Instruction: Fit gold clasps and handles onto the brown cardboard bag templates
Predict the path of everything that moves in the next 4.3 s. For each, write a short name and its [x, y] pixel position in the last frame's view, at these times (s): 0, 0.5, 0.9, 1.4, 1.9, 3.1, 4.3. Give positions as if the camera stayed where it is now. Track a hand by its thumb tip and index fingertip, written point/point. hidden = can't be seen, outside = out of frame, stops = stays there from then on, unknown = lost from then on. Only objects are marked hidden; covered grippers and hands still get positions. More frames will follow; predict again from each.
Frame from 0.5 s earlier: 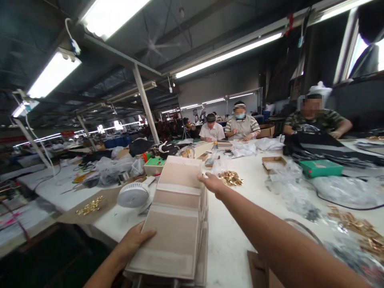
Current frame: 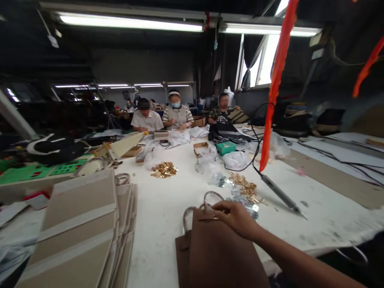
brown bag template with handles: [221, 256] [223, 250] [224, 256] [223, 257] [225, 261] [226, 282] [228, 284]
small gold clasp: hidden hidden hidden [257, 198] [249, 196] hidden [195, 224]
right hand: [215, 212]/[211, 211] [258, 195]/[256, 194] [255, 197]/[252, 197] [258, 199]/[254, 196] [251, 200]/[247, 198] [207, 233]/[207, 226] [200, 231]/[200, 229]

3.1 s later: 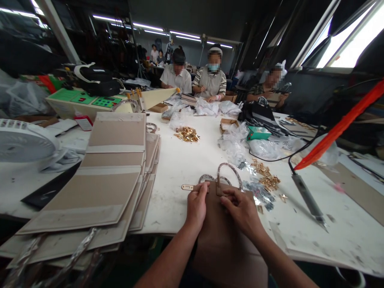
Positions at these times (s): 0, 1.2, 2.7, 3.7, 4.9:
brown bag template with handles: [225, 238] [226, 240] [222, 216] [225, 227] [231, 229]
left hand: [206, 184]/[210, 184] [209, 187]/[213, 185] [209, 179]/[206, 178] [240, 193]/[238, 193] [259, 190]/[258, 189]
right hand: [224, 199]/[224, 193] [216, 195]/[215, 193] [285, 190]/[284, 190] [269, 185]/[269, 187] [273, 188]/[277, 191]

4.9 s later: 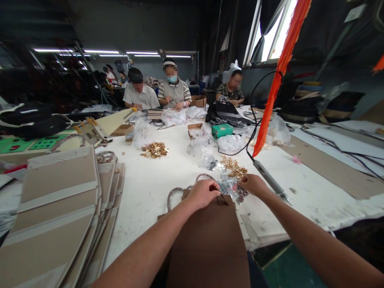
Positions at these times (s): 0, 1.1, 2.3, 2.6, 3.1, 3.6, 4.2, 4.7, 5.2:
brown bag template with handles: [207, 242] [212, 247] [210, 245] [207, 245] [205, 255] [200, 262] [191, 260] [182, 251] [188, 252]
small gold clasp: hidden hidden hidden [227, 196] [227, 204] [225, 206] [239, 201] [247, 197] [226, 206]
left hand: [220, 193]/[220, 192] [221, 184]/[222, 185] [222, 200]/[218, 195] [226, 199]/[218, 195] [219, 198]/[214, 200] [220, 203]/[214, 204] [205, 201]/[199, 205] [182, 202]/[183, 201] [182, 239]/[184, 241]
right hand: [240, 182]/[244, 185] [217, 198]/[219, 201] [228, 194]/[227, 191] [231, 200]/[226, 194] [229, 208]/[225, 205] [228, 212]/[224, 210] [213, 210]/[219, 202] [248, 199]/[248, 198] [245, 184]/[245, 183]

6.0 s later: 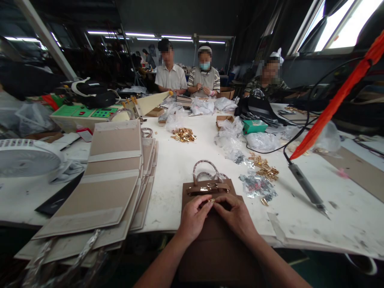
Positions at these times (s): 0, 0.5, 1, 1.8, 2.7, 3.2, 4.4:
brown bag template with handles: [213, 242] [213, 242] [213, 242] [212, 226] [216, 219] [214, 216] [217, 219]
small gold clasp: [212, 201] [212, 205] [211, 203] hidden [212, 176] [208, 170] hidden
left hand: [212, 202]/[212, 197] [213, 205]/[213, 201] [213, 207]/[212, 202] [196, 189]/[180, 177] [189, 175]/[200, 174] [188, 175]/[203, 176] [190, 176]/[203, 178]
right hand: [216, 204]/[215, 205] [217, 206]/[216, 209] [216, 199]/[215, 208] [208, 191]/[209, 195] [215, 177]/[214, 179] [210, 179]/[210, 183] [211, 182]/[211, 184]

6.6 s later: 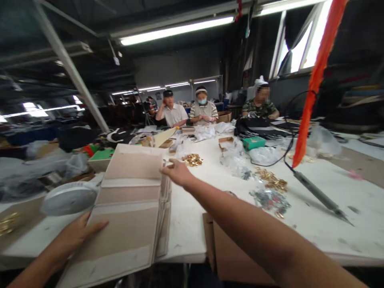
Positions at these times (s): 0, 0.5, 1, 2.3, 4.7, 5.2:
brown bag template with handles: [127, 210] [148, 201] stops
brown bag template with handles: [240, 260] [240, 260] hidden [231, 238] hidden hidden
right hand: [160, 170]/[164, 162] [271, 189]/[268, 190] [268, 181]/[267, 184] [226, 214]/[225, 214] [267, 170]/[268, 168] [261, 173]/[259, 172]

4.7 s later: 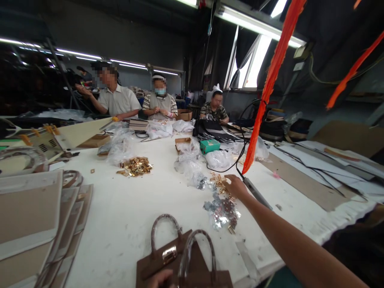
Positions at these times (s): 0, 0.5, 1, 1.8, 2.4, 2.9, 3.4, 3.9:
right hand: [224, 181]/[224, 178] [218, 184]/[216, 183] [224, 192]/[221, 192] [215, 284]/[202, 274] [214, 251]/[209, 248] [217, 258]/[212, 258] [215, 256]/[209, 254] [219, 264]/[210, 259]

